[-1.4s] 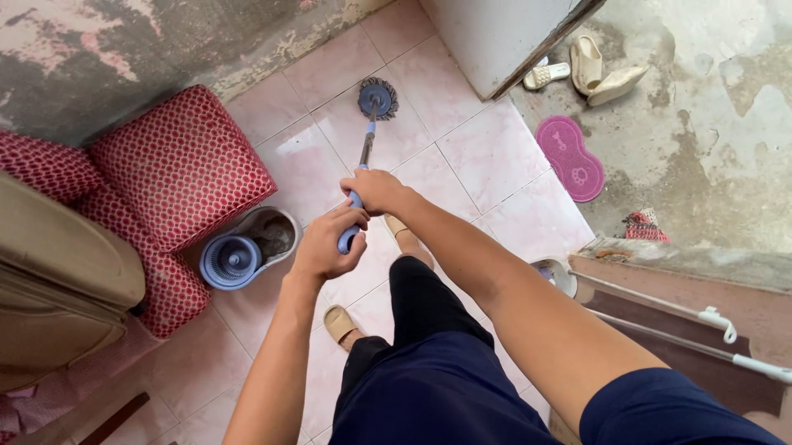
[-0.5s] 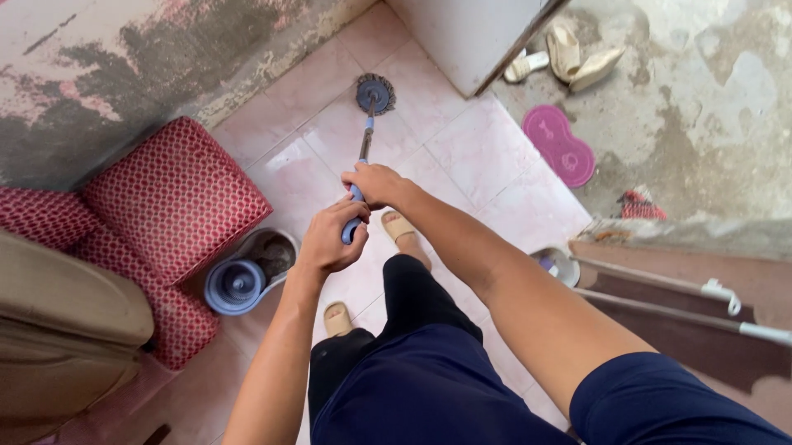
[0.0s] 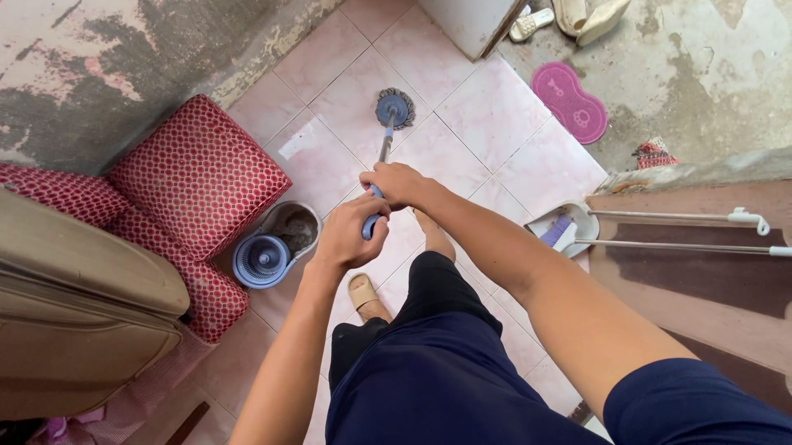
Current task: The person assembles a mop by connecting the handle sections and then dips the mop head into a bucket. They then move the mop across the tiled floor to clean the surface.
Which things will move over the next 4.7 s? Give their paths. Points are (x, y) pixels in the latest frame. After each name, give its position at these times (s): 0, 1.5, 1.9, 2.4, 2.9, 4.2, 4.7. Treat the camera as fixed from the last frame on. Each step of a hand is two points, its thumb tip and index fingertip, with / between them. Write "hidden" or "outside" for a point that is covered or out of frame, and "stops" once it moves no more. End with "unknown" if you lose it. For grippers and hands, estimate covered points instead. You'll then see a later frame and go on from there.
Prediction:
blue spin mop with metal handle: (385, 152) (429, 22) (404, 96) (390, 130) (405, 68) (361, 152) (392, 124)
left hand: (383, 223)/(384, 219) (442, 81)/(443, 78) (406, 165)/(410, 162) (388, 199)/(391, 197) (409, 135)/(411, 129) (339, 222)/(342, 219) (368, 193)/(374, 189)
right hand: (376, 208)/(370, 191) (419, 95)/(409, 82) (391, 159)/(384, 146) (378, 193)/(369, 178) (392, 135)/(384, 125) (348, 207)/(345, 193) (369, 186)/(366, 172)

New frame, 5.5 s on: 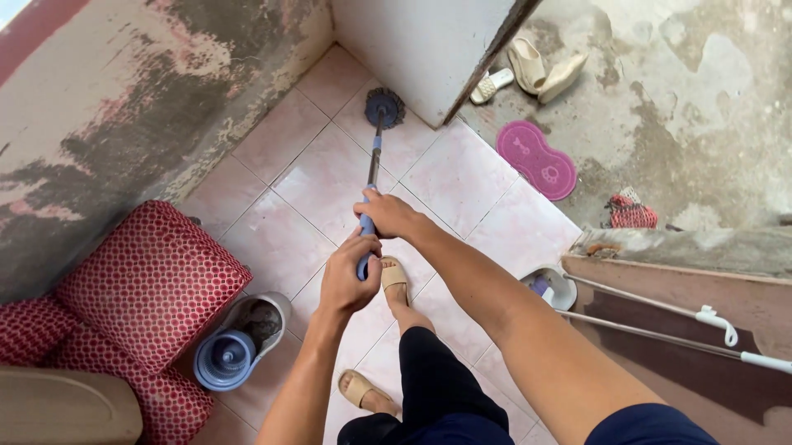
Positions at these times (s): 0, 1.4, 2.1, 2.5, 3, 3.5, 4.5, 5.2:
blue spin mop with metal handle: (374, 171) (292, 253) (289, 153) (307, 275) (321, 357) (363, 294) (385, 246) (399, 332)
left hand: (373, 257)/(377, 251) (293, 361)/(300, 352) (306, 238)/(305, 230) (300, 372)/(311, 355) outside (347, 407)/(352, 397) (416, 329)/(414, 309) (424, 400)/(437, 366)
right hand: (369, 226)/(362, 216) (316, 304)/(303, 291) (311, 209)/(299, 196) (321, 306)/(313, 292) (320, 370)/(318, 355) (354, 322)/(347, 313) (404, 274)/(394, 272) (428, 422)/(432, 399)

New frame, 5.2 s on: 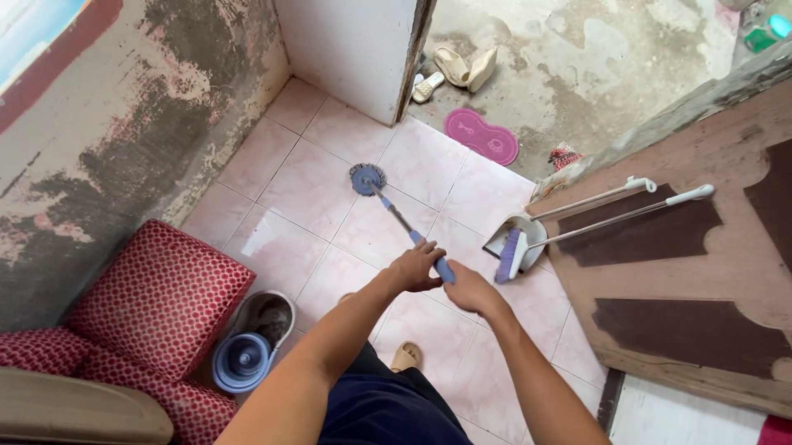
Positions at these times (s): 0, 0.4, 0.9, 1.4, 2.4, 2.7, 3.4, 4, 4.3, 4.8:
blue spin mop with metal handle: (402, 221) (426, 236) (397, 139) (365, 91) (483, 221) (465, 156) (462, 142) (504, 183) (488, 125) (476, 110)
left hand: (441, 281)/(444, 251) (471, 295)/(458, 281) (436, 196)/(426, 191) (393, 151)/(392, 140) (511, 286)/(492, 271) (487, 219)/(472, 209) (476, 205)/(471, 195) (529, 252)/(510, 238) (497, 186)/(487, 178) (477, 171)/(477, 165)
right hand: (446, 282)/(446, 268) (481, 311)/(484, 283) (447, 197)/(452, 182) (396, 145)/(402, 130) (537, 294)/(533, 277) (506, 215)/(504, 204) (495, 203)/(501, 187) (550, 249)/(554, 240) (513, 180)/(518, 172) (496, 170)/(506, 160)

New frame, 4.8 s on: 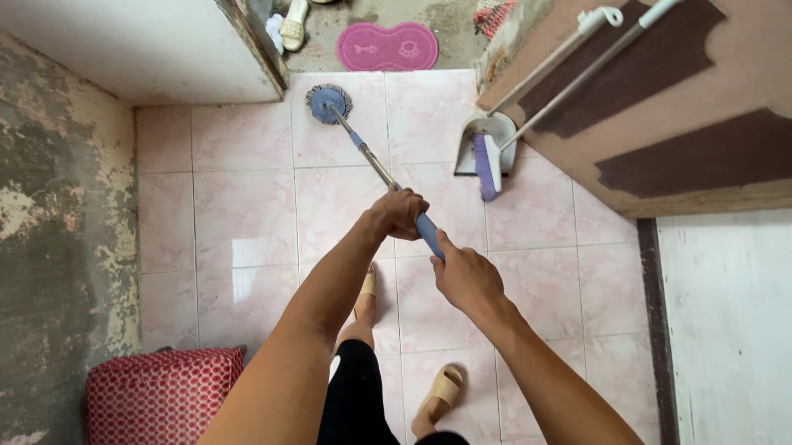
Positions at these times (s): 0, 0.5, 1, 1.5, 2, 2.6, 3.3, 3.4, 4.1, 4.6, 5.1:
blue spin mop with metal handle: (380, 171) (464, 312) (436, 228) (381, 174) (401, 317) (416, 223) (431, 316) (434, 346) (413, 385) (363, 306) (393, 397)
left hand: (417, 231)/(414, 221) (530, 382)/(497, 354) (472, 293)/(460, 282) (420, 242)/(417, 225) (448, 390)/(427, 360) (433, 290)/(427, 277) (464, 371)/(450, 351) (477, 402)/(458, 377) (479, 419)/(457, 405) (423, 362)/(417, 335) (476, 430)/(453, 412)
right hand: (435, 258)/(442, 229) (559, 440)/(558, 394) (493, 338)/(497, 305) (430, 270)/(437, 244) (459, 436)/(469, 397) (449, 333)/(457, 303) (491, 431)/(495, 391) outside/(506, 426) outside (425, 410)/(426, 378) outside

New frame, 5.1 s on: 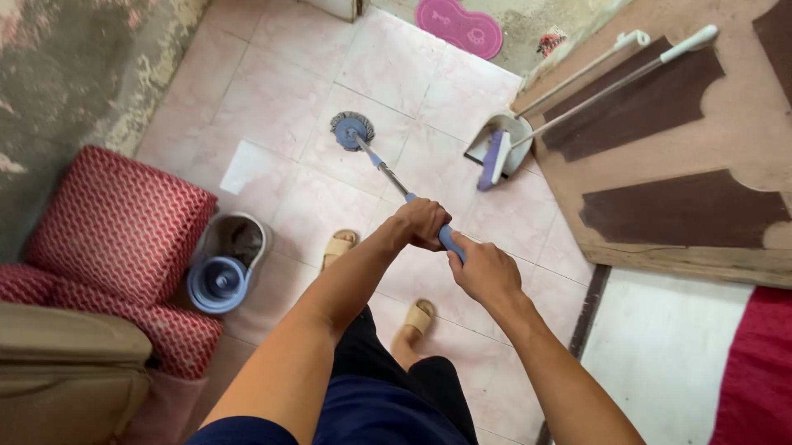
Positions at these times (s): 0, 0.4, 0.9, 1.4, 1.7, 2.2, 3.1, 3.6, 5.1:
blue spin mop with metal handle: (397, 184) (412, 238) (306, 198) (213, 165) (264, 208) (417, 289) (217, 239) (315, 282) (323, 265)
left hand: (446, 247)/(432, 234) (480, 271)/(460, 267) (380, 239)/(368, 238) (285, 206)/(281, 196) (332, 232)/(327, 227) (479, 291)/(468, 290) (293, 246)/(285, 237) (390, 277)/(379, 279) (388, 293)/(382, 285)
right hand: (453, 257)/(454, 237) (498, 295)/(491, 277) (385, 260)/(380, 238) (274, 220)/(272, 200) (335, 248)/(330, 232) (521, 317)/(504, 301) (296, 264)/(286, 250) (414, 299)/(392, 285) (402, 317)/(395, 301)

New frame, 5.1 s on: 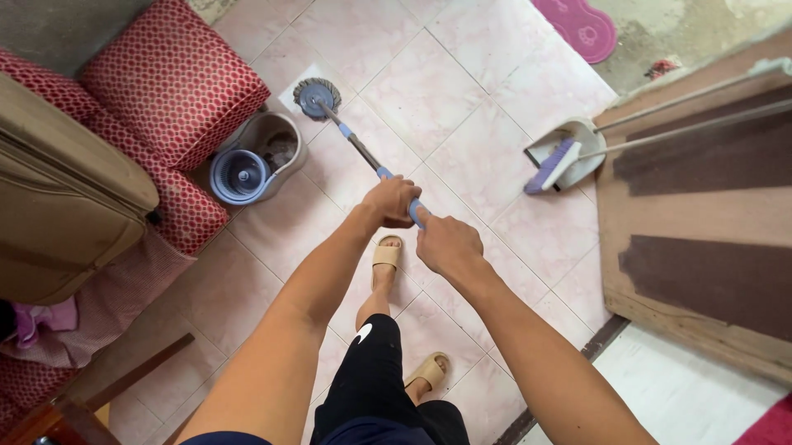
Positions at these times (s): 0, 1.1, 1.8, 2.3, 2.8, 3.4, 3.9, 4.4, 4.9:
blue spin mop with metal handle: (366, 155) (495, 258) (468, 187) (500, 329) (493, 376) (365, 196) (397, 241) (497, 315) (528, 259)
left hand: (412, 217)/(409, 207) (533, 316)/(518, 306) (492, 252)/(485, 245) (537, 368)/(522, 356) (538, 406)/(523, 393) (405, 258)/(401, 245) (433, 301)/(428, 288) (520, 377)/(506, 361) (551, 325)/(537, 310)
right hand: (424, 232)/(421, 218) (565, 359)/(555, 338) (515, 283)/(514, 256) (577, 427)/(564, 402) outside (419, 291)/(417, 267) (453, 342)/(442, 314) outside/(534, 394) (575, 360)/(571, 330)

